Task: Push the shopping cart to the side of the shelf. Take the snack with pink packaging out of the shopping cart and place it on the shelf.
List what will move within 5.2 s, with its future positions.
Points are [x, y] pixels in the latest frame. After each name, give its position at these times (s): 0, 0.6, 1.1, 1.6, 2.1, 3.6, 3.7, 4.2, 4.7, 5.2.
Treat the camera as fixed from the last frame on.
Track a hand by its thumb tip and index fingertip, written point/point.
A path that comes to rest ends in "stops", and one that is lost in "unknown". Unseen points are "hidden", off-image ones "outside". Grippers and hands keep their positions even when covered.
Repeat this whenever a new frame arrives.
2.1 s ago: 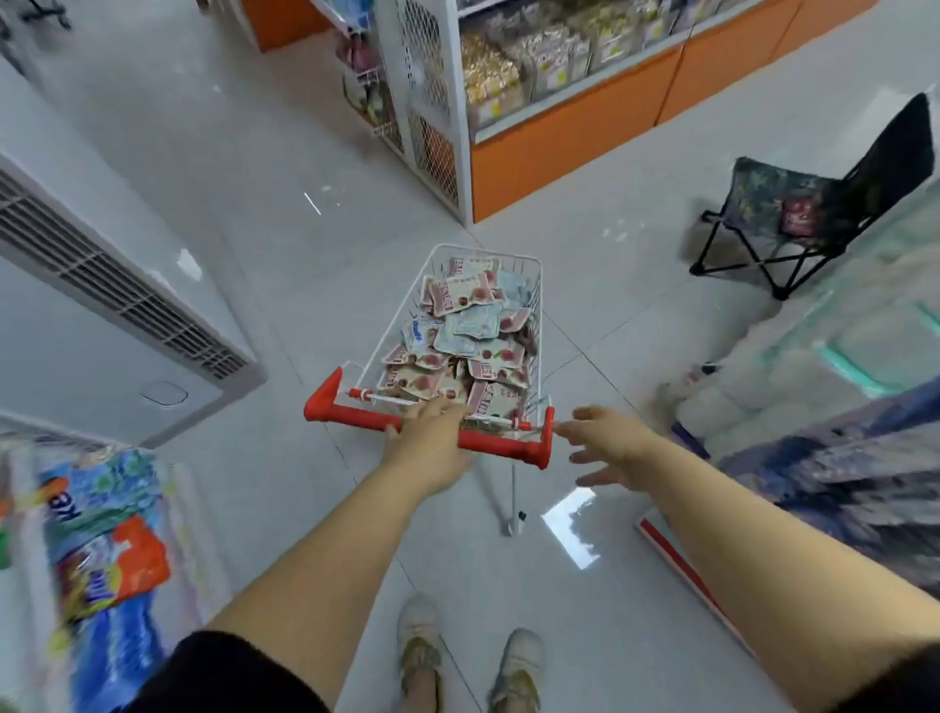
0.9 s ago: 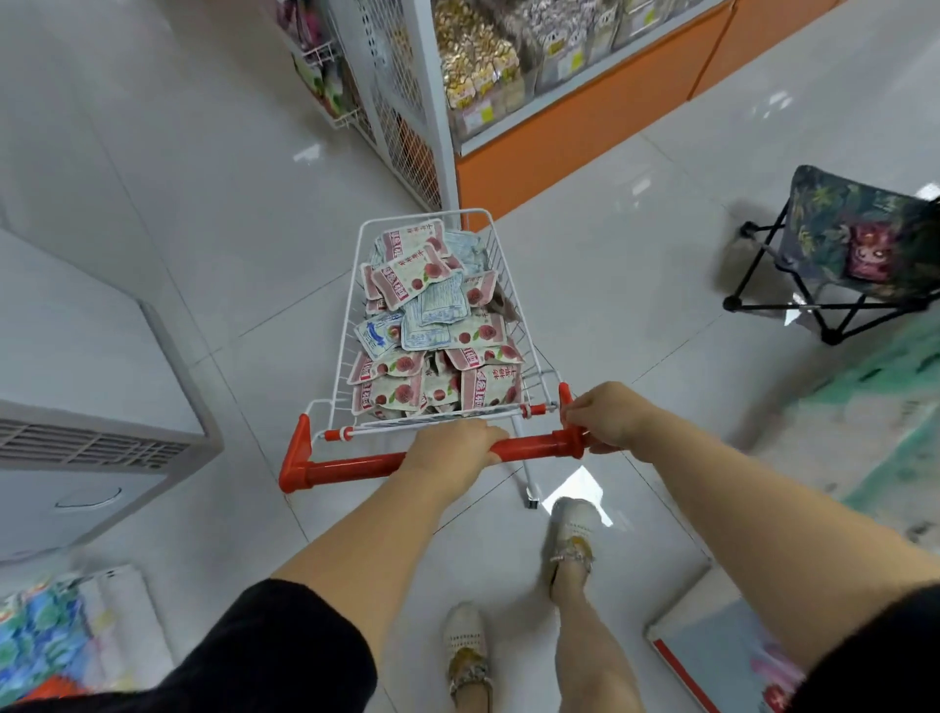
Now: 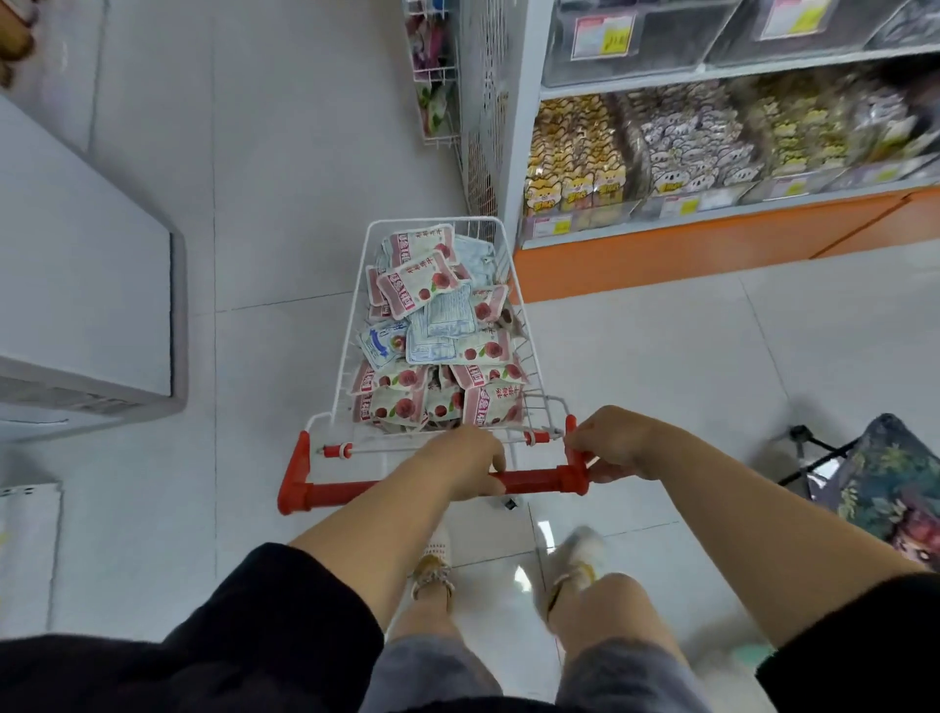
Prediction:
white shopping cart with red handle: [438, 350] [508, 308] [495, 381] [476, 399] [555, 373] [660, 264] stops
pink and white snack packets: [420, 282] [420, 282] [420, 282] [420, 282] [420, 282] [544, 264] [544, 271] [564, 260] [561, 290] [593, 236]
left hand: [504, 487]/[503, 467] [580, 416]/[581, 410] [565, 432]/[545, 414] [558, 397]/[509, 401] [623, 417]/[585, 406] [639, 310]/[612, 304] [631, 307]/[600, 316] [622, 315]/[625, 323] [705, 261]/[692, 254] [779, 163]/[776, 172]
right hand: [575, 449]/[576, 461] [652, 367]/[621, 369] [594, 358]/[575, 364] [524, 317]/[509, 318] [626, 338]/[633, 340] [667, 230]/[661, 225] [676, 234]/[661, 232] [685, 226]/[669, 223] [749, 219]/[695, 228] [825, 134]/[756, 148]

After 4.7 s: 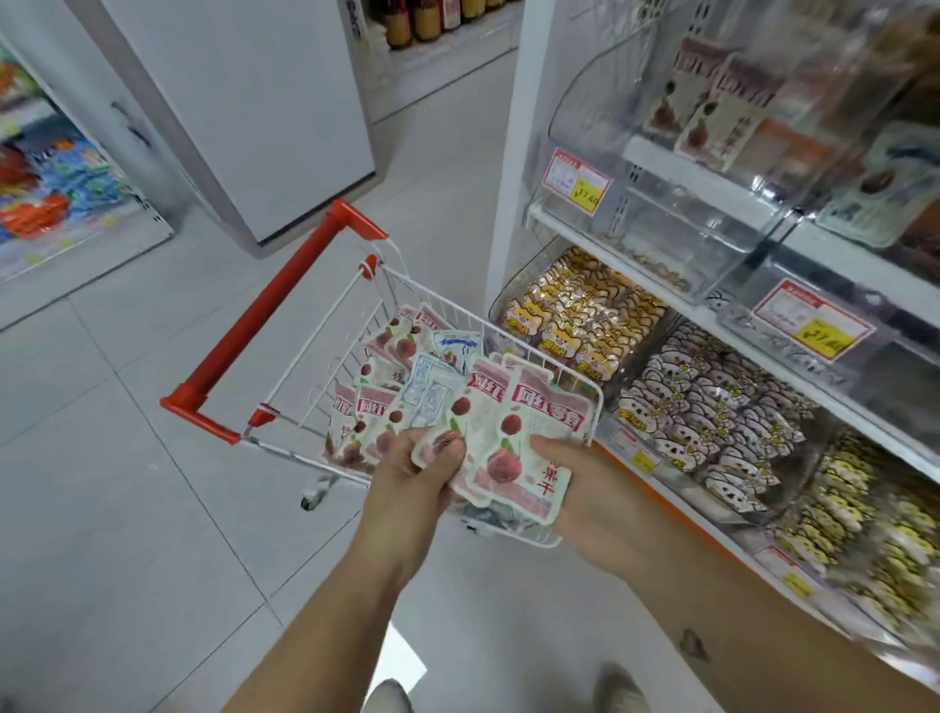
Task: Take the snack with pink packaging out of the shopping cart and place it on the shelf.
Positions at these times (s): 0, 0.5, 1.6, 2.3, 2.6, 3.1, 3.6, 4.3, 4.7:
pink and white snack packets: [526, 444] [650, 436] [693, 202] [739, 186] [759, 166] [780, 176] [768, 171] [772, 170] [776, 163]
left hand: [457, 453]/[460, 437] [592, 432]/[603, 450] [649, 221]/[660, 154] [708, 207]/[735, 174] [721, 180]/[732, 159] unknown
right hand: [514, 454]/[502, 427] [632, 438]/[611, 407] [681, 192]/[717, 132] [722, 165]/[762, 125] [793, 145]/[828, 102] [806, 164]/[808, 121] [799, 160]/[802, 113] [853, 153]/[839, 149] [856, 143]/[865, 117]

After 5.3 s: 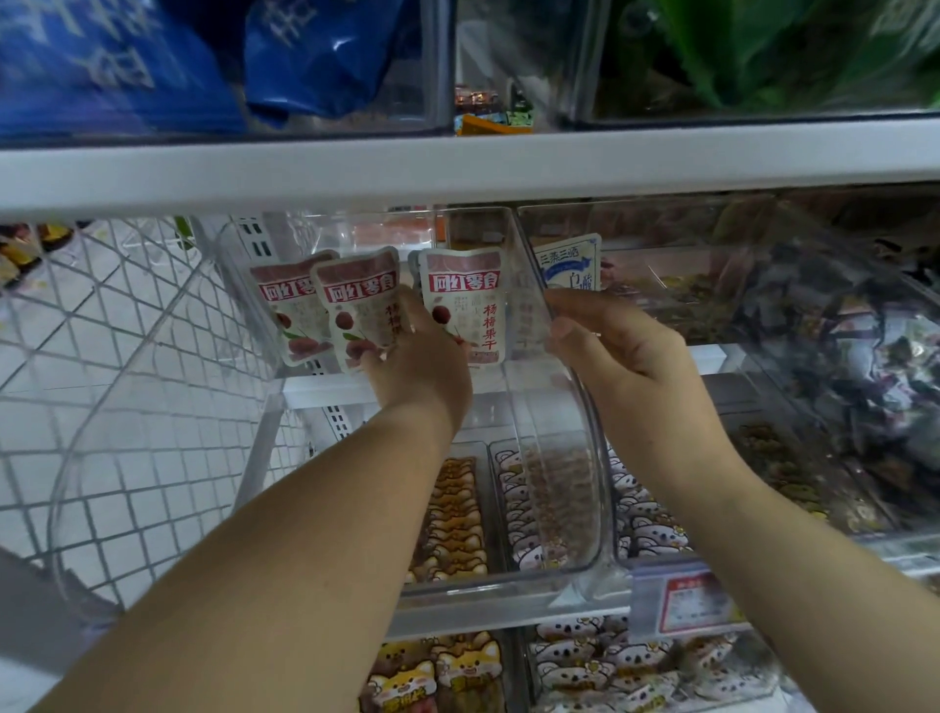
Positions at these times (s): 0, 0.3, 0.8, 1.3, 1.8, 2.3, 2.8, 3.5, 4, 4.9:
left hand: [450, 352]/[394, 291] [457, 345]/[411, 297] [474, 334]/[410, 271] [455, 353]/[405, 312] [448, 353]/[394, 320] [447, 299]/[443, 313] [440, 295]/[444, 314] [466, 334]/[457, 329] [421, 322]/[377, 326] [414, 321]/[357, 319]
right hand: [554, 323]/[534, 297] [558, 323]/[537, 299] [558, 323]/[535, 301] [552, 325]/[528, 302] [553, 325]/[533, 299] [549, 319]/[528, 299] [548, 322]/[525, 300] [534, 380]/[497, 341] [533, 381]/[492, 346] [527, 379]/[495, 349]

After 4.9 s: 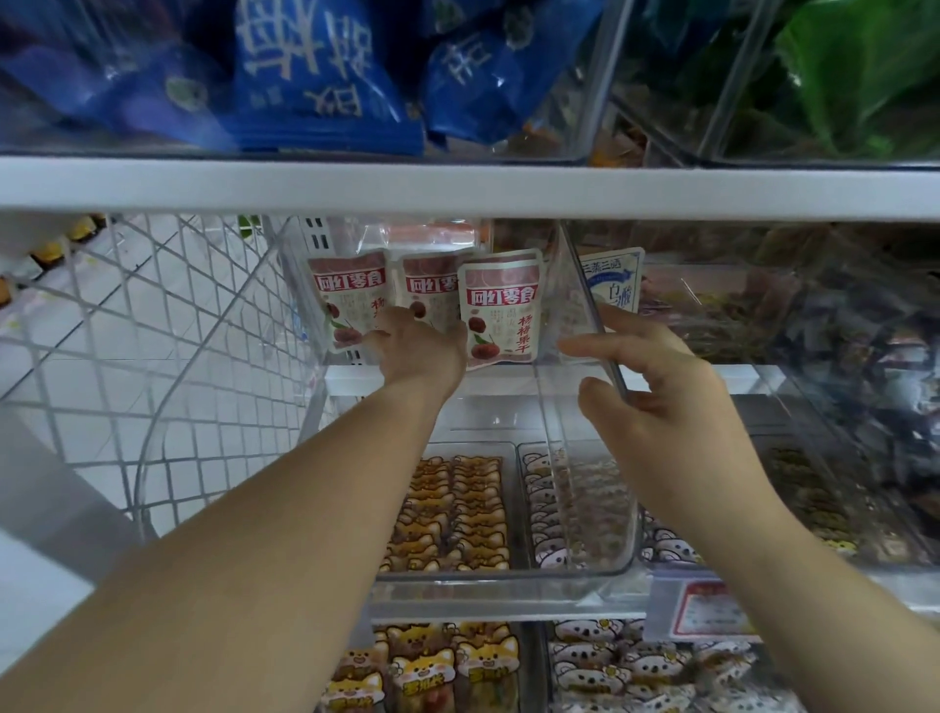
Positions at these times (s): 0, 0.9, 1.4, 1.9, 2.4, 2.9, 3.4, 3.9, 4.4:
left hand: [460, 320]/[403, 314] outside outside outside outside outside outside outside outside
right hand: [580, 384]/[553, 353] outside outside outside outside outside outside outside outside

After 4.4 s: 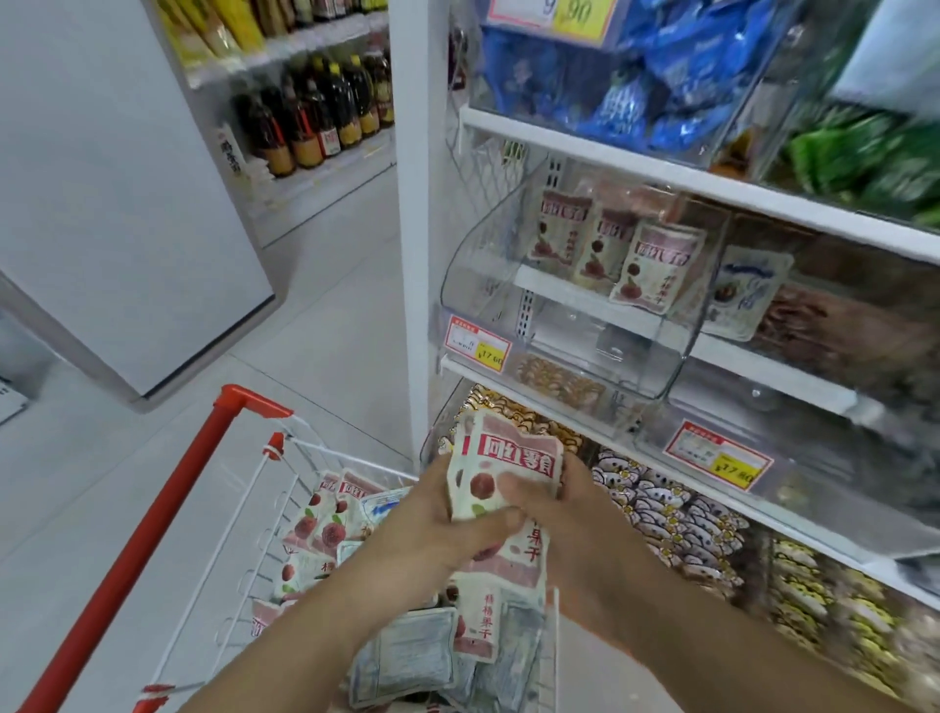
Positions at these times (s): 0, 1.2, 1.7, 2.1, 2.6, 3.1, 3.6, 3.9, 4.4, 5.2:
pink and white snack packet: [473, 492] [541, 240] [539, 237] [544, 231] [545, 230] [545, 231] [545, 211] stops
pink and white snack packet: [507, 492] [557, 252] [551, 248] [555, 241] [554, 242] [554, 243] [539, 274] [526, 305] [519, 309] [551, 255]
left hand: [517, 518]/[509, 470] [491, 319]/[501, 325] [489, 319]/[503, 324] [489, 318]/[502, 322] [487, 320]/[501, 324] [485, 321]/[500, 323] [488, 326]/[499, 331] [493, 322]/[504, 332] [485, 328]/[499, 335] [484, 331]/[499, 339]
right hand: [489, 483]/[503, 451] [539, 254]/[560, 259] [538, 262]/[569, 242] [549, 252]/[592, 235] [545, 252]/[585, 249] [544, 257]/[585, 248] [545, 280]/[564, 272] [535, 309]/[541, 270] [532, 315]/[522, 284] [553, 260]/[561, 270]

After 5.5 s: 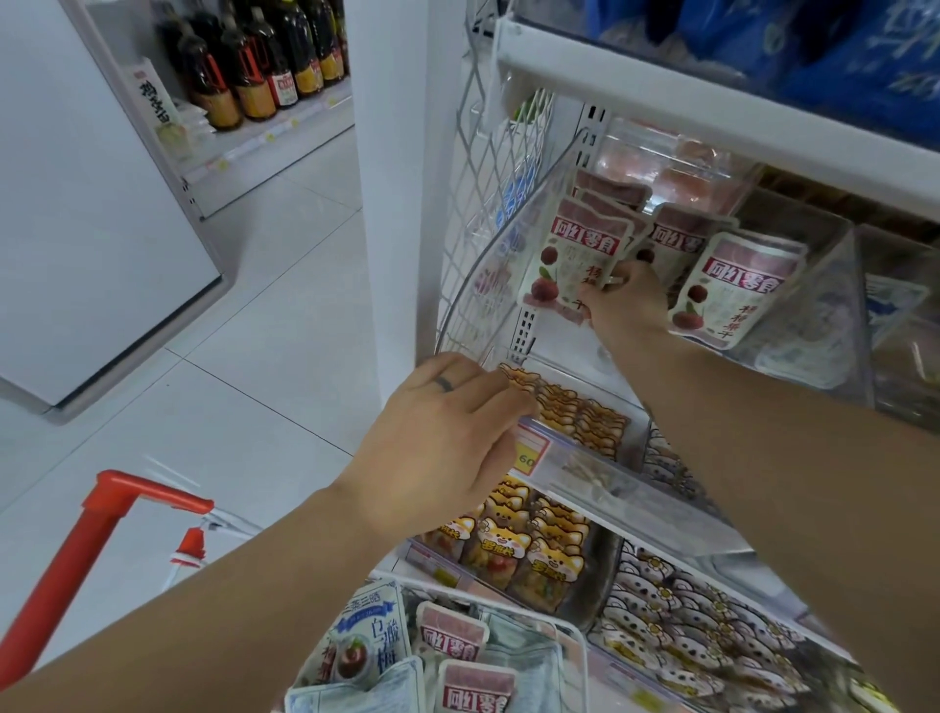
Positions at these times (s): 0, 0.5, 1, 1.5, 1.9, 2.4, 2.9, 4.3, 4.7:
pink and white snack packets: [474, 689] [474, 689] [474, 689] [485, 706] [485, 706] [490, 677] [449, 674] [558, 496] [652, 314]
left hand: [504, 412]/[519, 413] [489, 414]/[518, 391] outside/[417, 677] outside/[412, 686] outside/[419, 688] outside/[420, 684] outside/[395, 676] [544, 608]/[514, 452] [659, 356]/[614, 271]
right hand: [580, 286]/[606, 275] [580, 322]/[588, 300] outside/[503, 693] outside/[516, 692] outside/[504, 706] [462, 693]/[476, 694] [422, 674]/[432, 671] [518, 577]/[561, 446] [669, 345]/[662, 306]

